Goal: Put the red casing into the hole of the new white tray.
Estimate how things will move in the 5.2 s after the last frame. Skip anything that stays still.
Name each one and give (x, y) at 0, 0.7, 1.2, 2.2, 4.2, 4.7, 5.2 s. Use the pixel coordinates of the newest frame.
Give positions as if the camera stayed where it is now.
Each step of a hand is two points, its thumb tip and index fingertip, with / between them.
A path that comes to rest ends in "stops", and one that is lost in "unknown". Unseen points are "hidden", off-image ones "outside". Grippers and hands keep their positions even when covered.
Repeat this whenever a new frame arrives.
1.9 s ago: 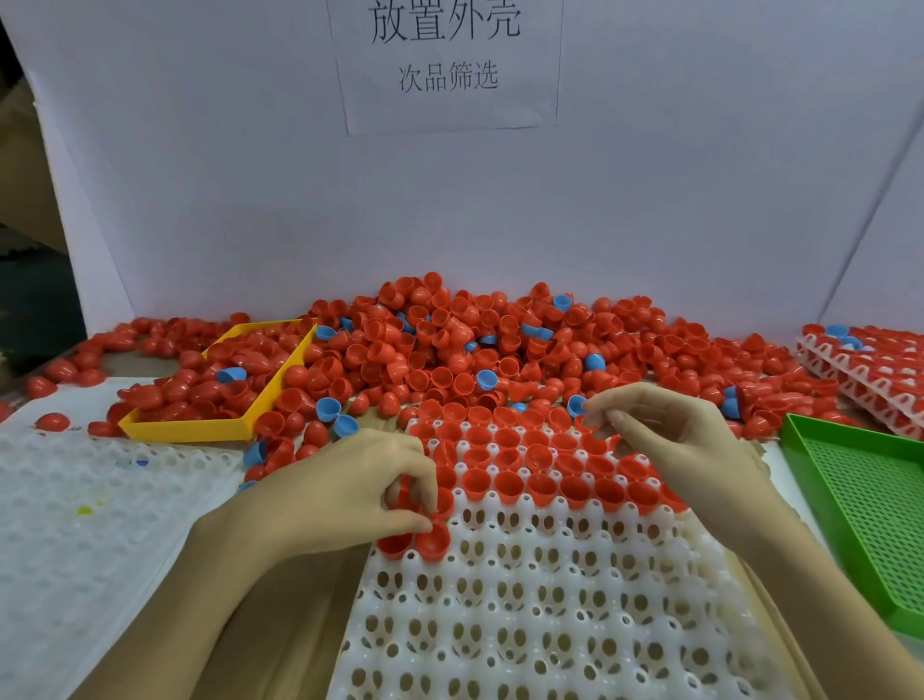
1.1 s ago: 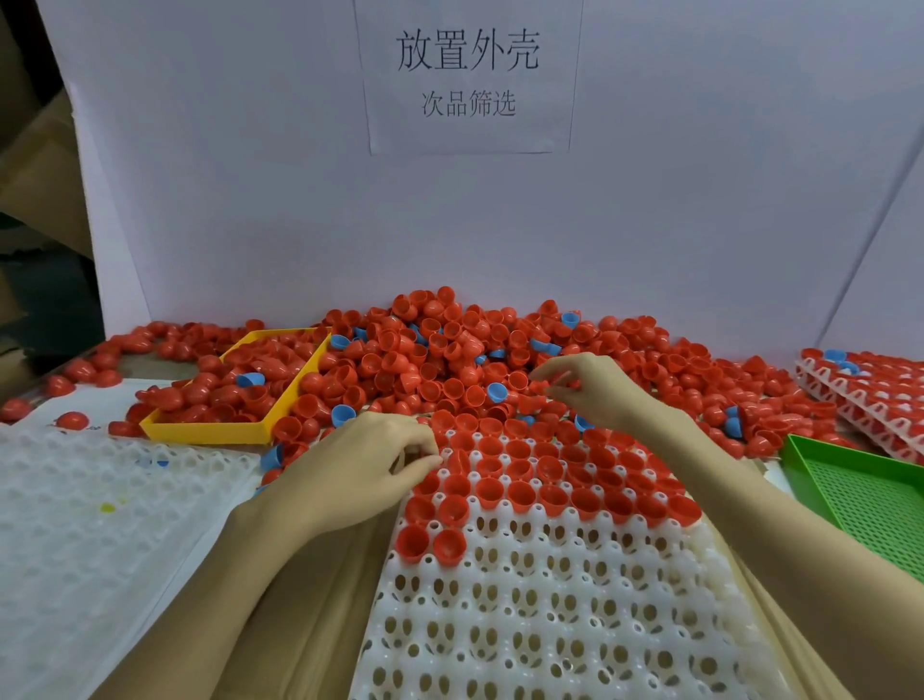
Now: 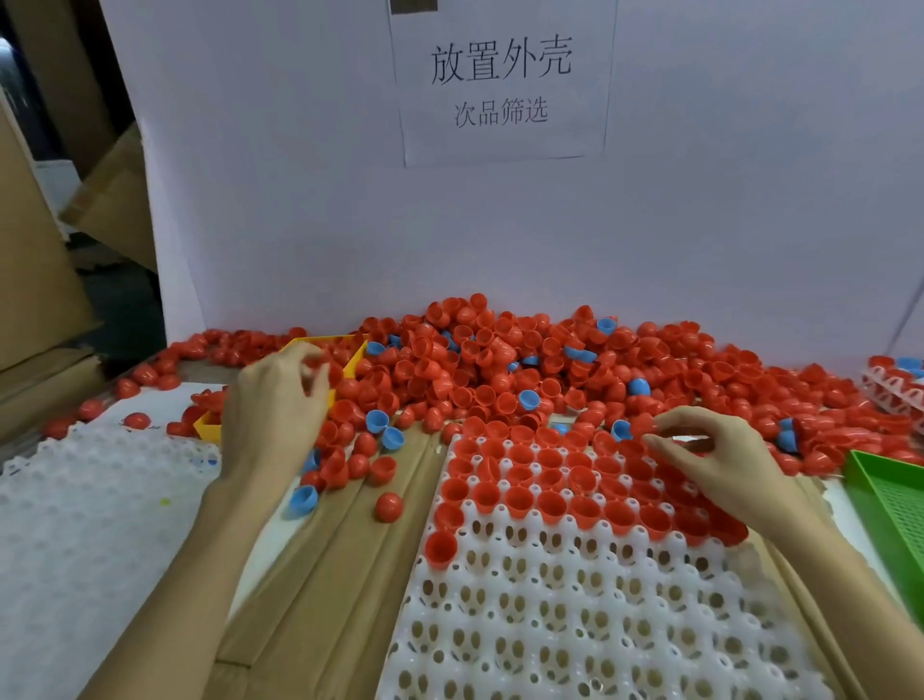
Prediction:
red plastic casing: (644, 429) (589, 442) (507, 487) (481, 553) stops
left hand: (326, 366)/(321, 352) (531, 446)/(544, 411) (514, 488)/(524, 449) (462, 444)/(454, 459) unknown
right hand: (649, 441)/(648, 434) (602, 470)/(598, 452) (592, 466)/(563, 439) (654, 423)/(631, 417) unknown

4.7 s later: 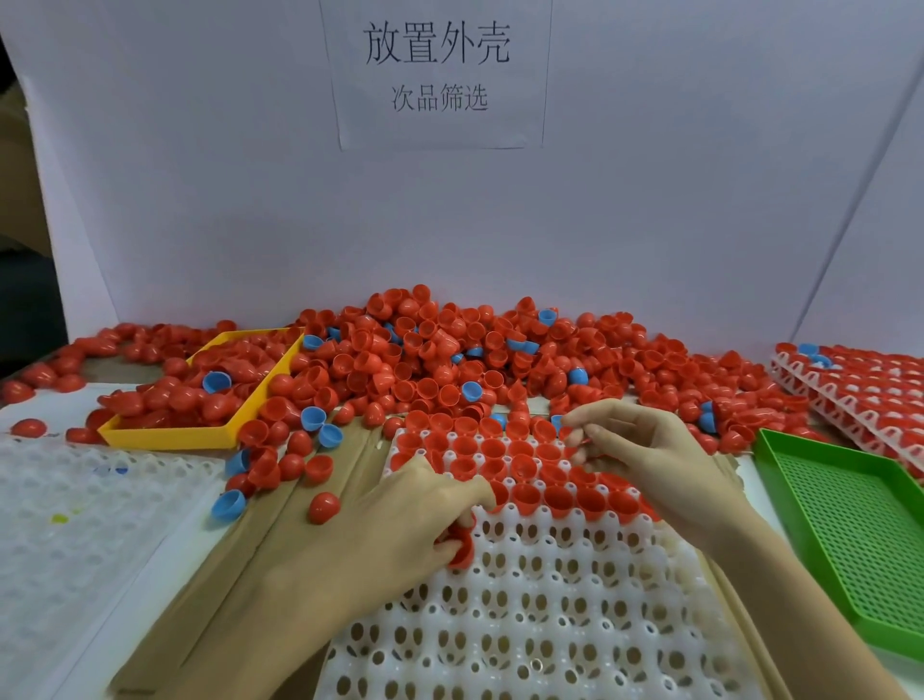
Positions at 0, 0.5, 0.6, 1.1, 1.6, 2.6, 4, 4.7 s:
red plastic casing: hidden hidden hidden (600, 367) (585, 430) (490, 530) (495, 555) (495, 555)
left hand: (461, 524)/(506, 498) (452, 475)/(474, 449) (447, 472)/(461, 451) (429, 471)/(438, 465) (487, 483)/(504, 460) (486, 525)/(493, 514) (434, 464)/(429, 466) (427, 458)/(424, 456)
right hand: (589, 428)/(566, 426) (636, 381)/(610, 369) (624, 386)/(597, 368) (598, 371)/(591, 355) (585, 432)/(567, 406) (613, 431)/(589, 424) (626, 413)/(607, 402) (662, 396)/(645, 391)

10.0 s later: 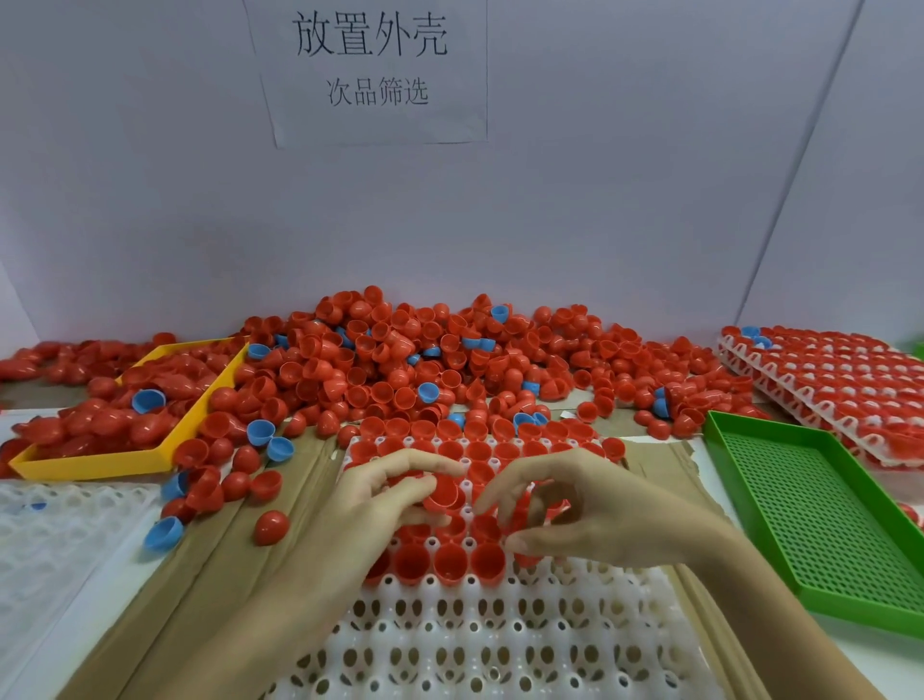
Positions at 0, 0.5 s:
red plastic casing: (440, 492) (455, 506)
left hand: (433, 472)/(461, 466) (452, 484)/(445, 446)
right hand: (509, 537)/(481, 510) (500, 570)/(472, 528)

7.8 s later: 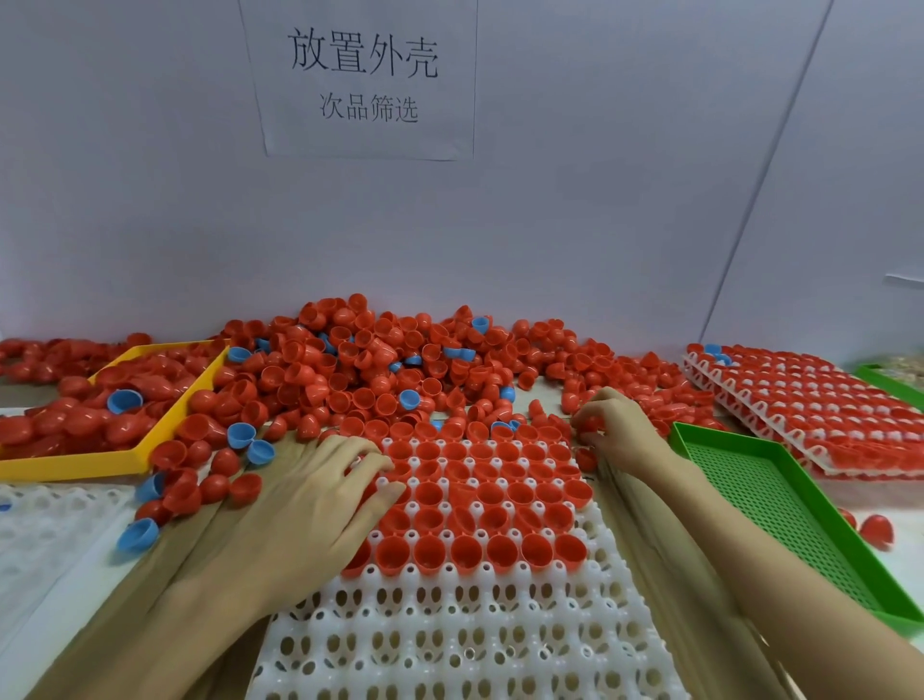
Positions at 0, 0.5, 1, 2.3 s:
red plastic casing: (588, 424) (586, 423) (483, 414) (563, 536)
right hand: (581, 437)/(574, 424) (597, 423)/(582, 412) (498, 417)/(487, 411) (504, 389)/(490, 370)

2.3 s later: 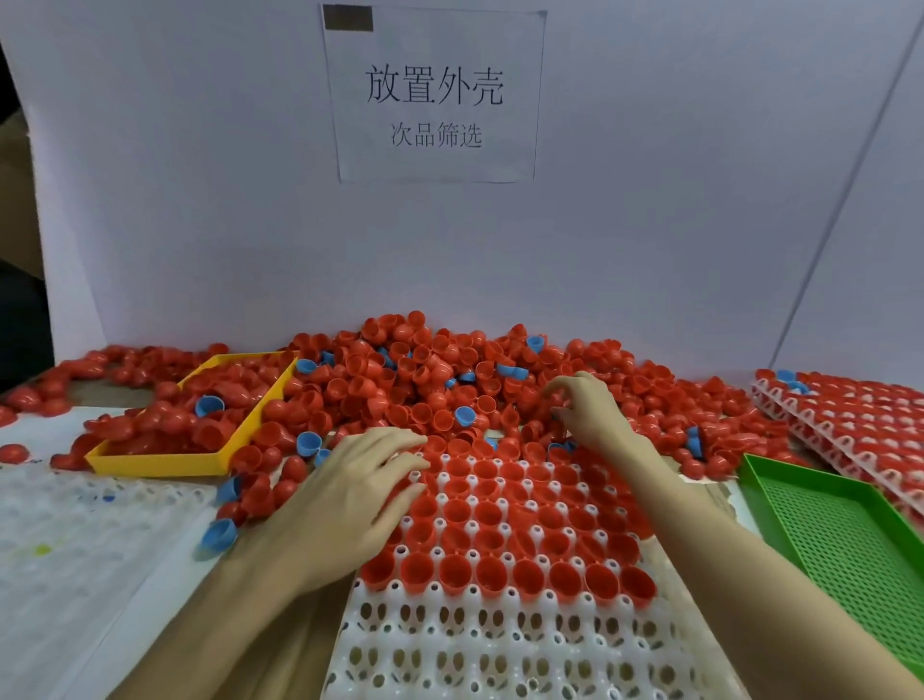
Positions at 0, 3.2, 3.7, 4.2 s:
right hand: (560, 409)/(546, 390) (596, 431)/(592, 438) (542, 420)/(534, 408) (540, 394)/(541, 393)

